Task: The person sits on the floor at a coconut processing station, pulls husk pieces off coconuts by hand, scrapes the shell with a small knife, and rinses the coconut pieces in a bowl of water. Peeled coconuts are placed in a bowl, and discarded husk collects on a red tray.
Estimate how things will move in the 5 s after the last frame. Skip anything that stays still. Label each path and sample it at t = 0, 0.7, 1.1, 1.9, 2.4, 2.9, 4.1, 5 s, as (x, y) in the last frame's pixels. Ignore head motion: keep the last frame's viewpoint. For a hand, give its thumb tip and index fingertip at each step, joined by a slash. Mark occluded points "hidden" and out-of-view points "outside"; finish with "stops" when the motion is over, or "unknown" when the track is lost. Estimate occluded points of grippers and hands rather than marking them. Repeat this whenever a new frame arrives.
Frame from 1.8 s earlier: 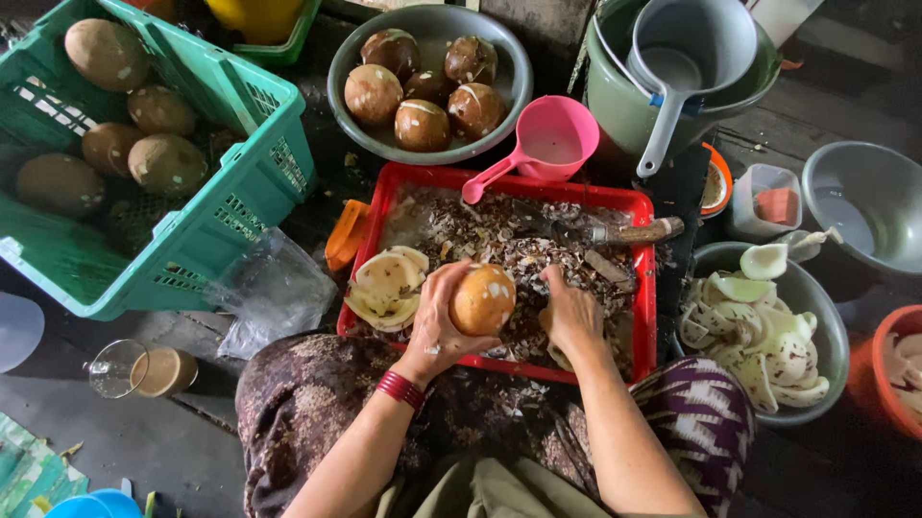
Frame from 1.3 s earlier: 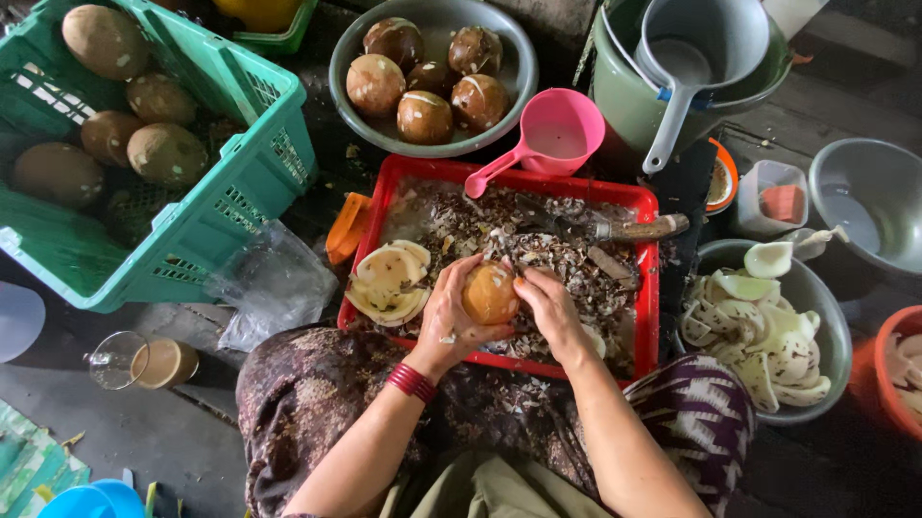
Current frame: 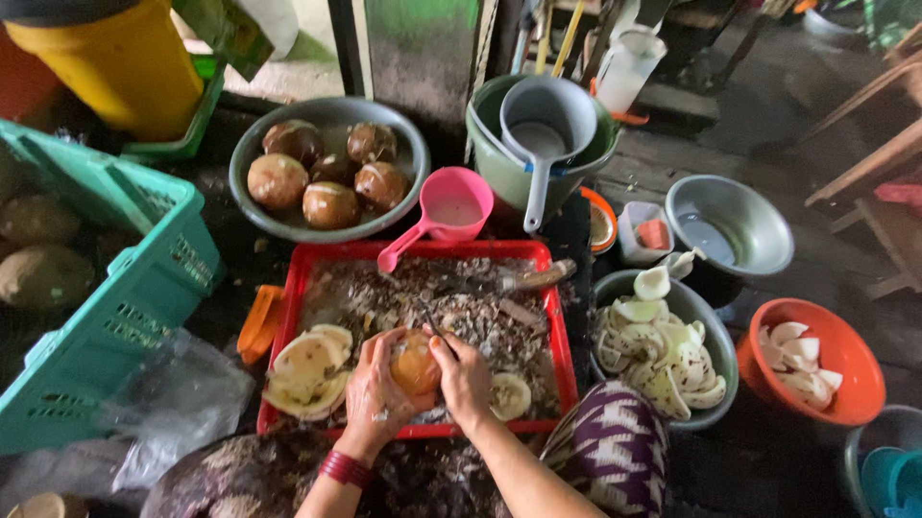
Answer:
small scraping knife: (435, 328) hidden hidden (429, 329) (452, 314) hidden (402, 331) (401, 355)
left hand: (434, 396)/(402, 333) (431, 400)/(413, 331) (431, 397)/(414, 334) (431, 392)/(408, 335) (434, 406)/(411, 336) (427, 377)/(409, 326) (436, 371)/(412, 314) (441, 381)/(415, 322)
right hand: (437, 335)/(428, 330) (447, 327)/(438, 330) (440, 338)/(434, 328) (435, 345)/(429, 341) (455, 331)/(446, 332) (436, 339)/(433, 337) (429, 356)/(431, 338) (430, 362)/(428, 349)

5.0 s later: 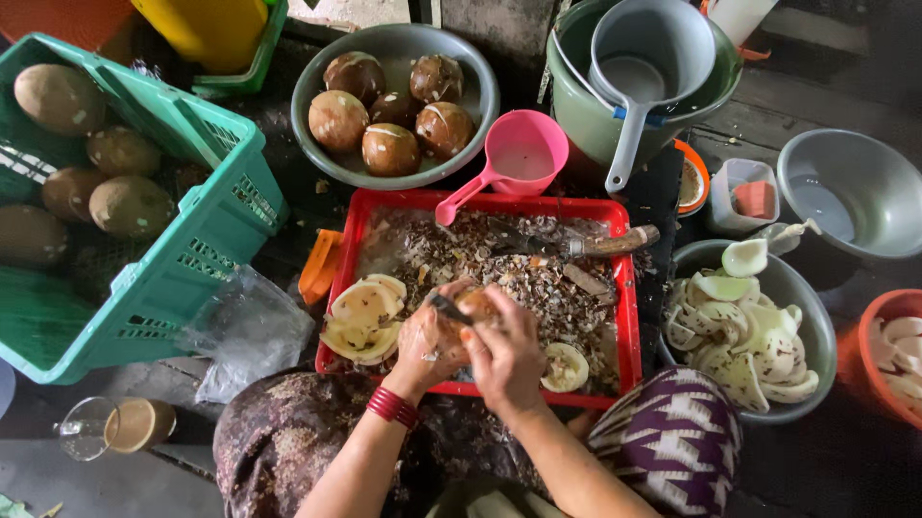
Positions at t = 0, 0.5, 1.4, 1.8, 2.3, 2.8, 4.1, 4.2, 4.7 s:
small scraping knife: (452, 311) (488, 273) (492, 274) (510, 270) hidden hidden hidden (441, 316) (481, 286)
left hand: (492, 342)/(470, 279) (488, 361)/(479, 291) (488, 354)/(472, 289) (489, 364)/(469, 277) (485, 345)/(472, 283) (492, 366)/(458, 276) (491, 357)/(463, 286) (489, 340)/(465, 277) (475, 339)/(473, 285)
right hand: (481, 322)/(480, 308) (496, 294)/(483, 301) (497, 294)/(488, 296) (516, 282)/(506, 279) (490, 296)/(486, 299) (506, 311)/(497, 310) (491, 300)/(487, 297) (474, 321)/(476, 304) (483, 311)/(478, 303)

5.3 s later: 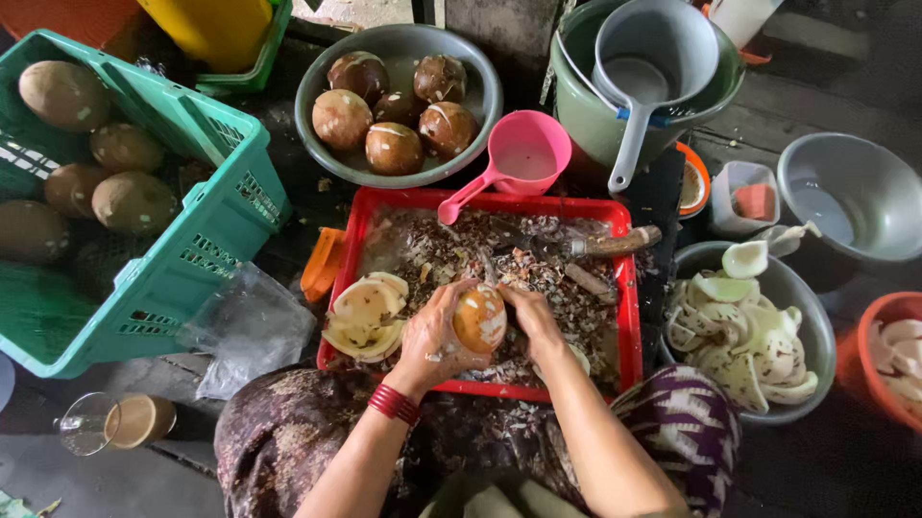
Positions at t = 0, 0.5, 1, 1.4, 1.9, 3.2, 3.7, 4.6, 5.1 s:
small scraping knife: (488, 269) (499, 276) (507, 271) (513, 267) (521, 262) (508, 265) (505, 268) (501, 272) (484, 277)
left hand: (484, 357)/(469, 284) (485, 364)/(471, 278) (488, 342)/(485, 288) (486, 341)/(474, 283) (493, 353)/(460, 281) (495, 345)/(480, 285) (496, 339)/(481, 283) (492, 359)/(466, 282) (494, 340)/(479, 284)
right hand: (495, 284)/(482, 293) (508, 288)/(491, 287) (481, 302)/(482, 294) (481, 302)/(486, 297) (526, 287)/(513, 281) (500, 299)/(502, 292) (488, 304)/(489, 294) (515, 297)/(502, 293) (504, 295)/(496, 297)

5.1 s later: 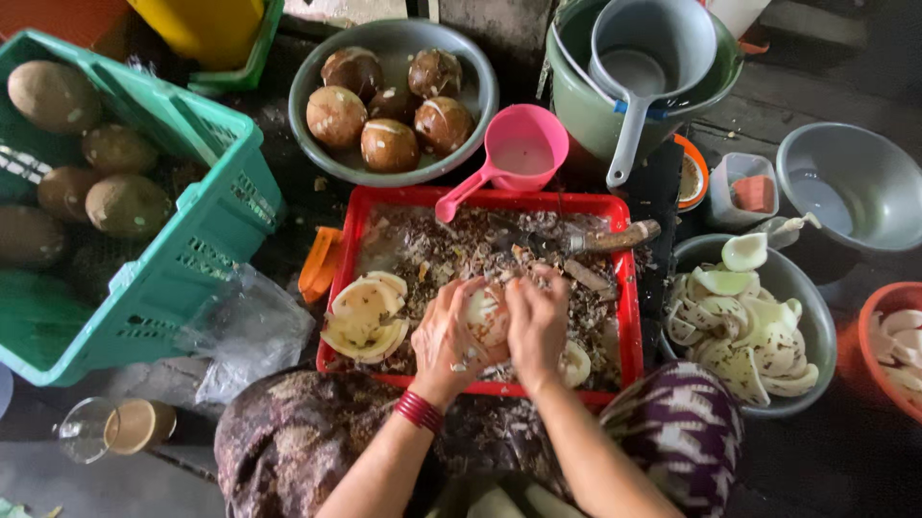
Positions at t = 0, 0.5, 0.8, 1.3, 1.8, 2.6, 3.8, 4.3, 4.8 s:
brown coconut with white patches: (484, 317) (472, 323) (478, 319) (471, 313) (484, 317) (475, 313) (464, 321) (474, 325) (474, 316)
small scraping knife: (483, 275) (465, 281) (474, 279) (452, 299) hidden hidden (515, 253) (497, 272) (486, 281)
left hand: (494, 338)/(478, 282) (496, 331)/(475, 279) (488, 329)/(475, 285) (497, 325)/(487, 280) (498, 348)/(476, 286) (487, 338)/(461, 283) (443, 341)/(455, 281) (475, 366)/(468, 286) (481, 349)/(462, 287)
right hand: (503, 292)/(496, 295) (503, 297)/(501, 284) (494, 298)/(494, 281) (489, 308)/(491, 294) (510, 283)/(501, 278) (485, 293)/(477, 294) (526, 275)/(515, 268) (517, 293)/(500, 289) (494, 286)/(483, 283)

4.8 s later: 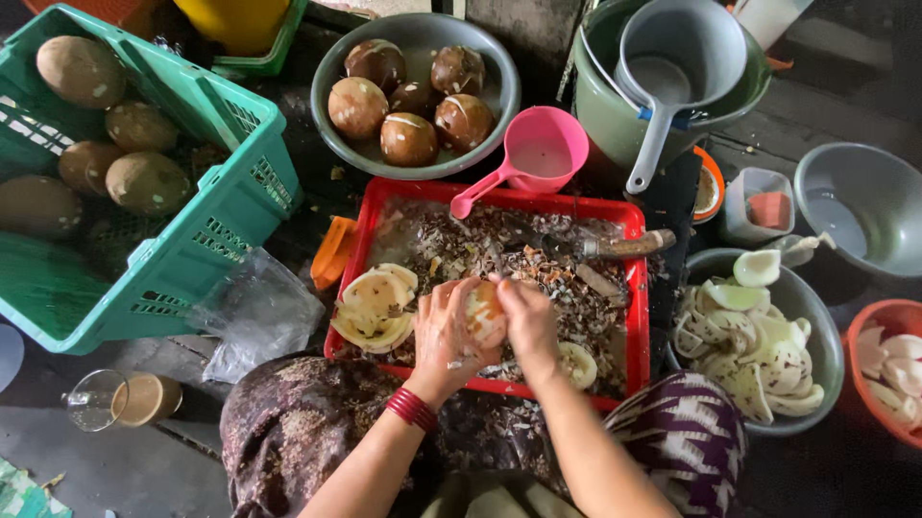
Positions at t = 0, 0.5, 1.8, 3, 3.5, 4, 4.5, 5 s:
left hand: (486, 346)/(471, 284) (489, 354)/(475, 286) (496, 339)/(476, 276) (497, 351)/(483, 280) (497, 343)/(477, 277) (482, 342)/(484, 282) stops

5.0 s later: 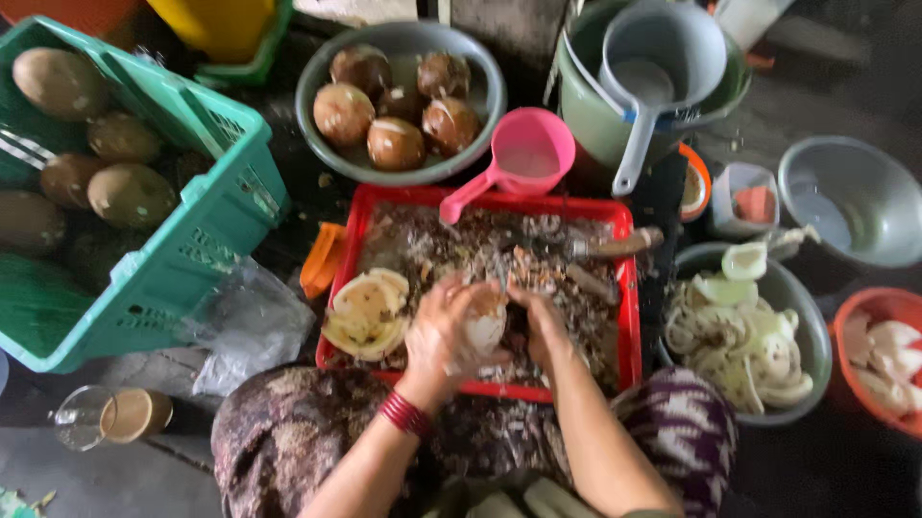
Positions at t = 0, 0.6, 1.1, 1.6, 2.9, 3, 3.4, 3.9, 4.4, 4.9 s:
small scraping knife: (503, 273) (510, 270) (483, 284) (447, 302) (456, 294) (468, 289) (509, 269) (506, 268) (502, 266) hidden
right hand: (508, 278)/(494, 287) (516, 284)/(503, 284) (492, 297)/(487, 292) (475, 309)/(487, 292) (483, 306)/(482, 291) (488, 303)/(485, 306) (515, 288)/(490, 285) (503, 287)/(497, 288) (510, 295)/(496, 302) (496, 293)/(487, 292)

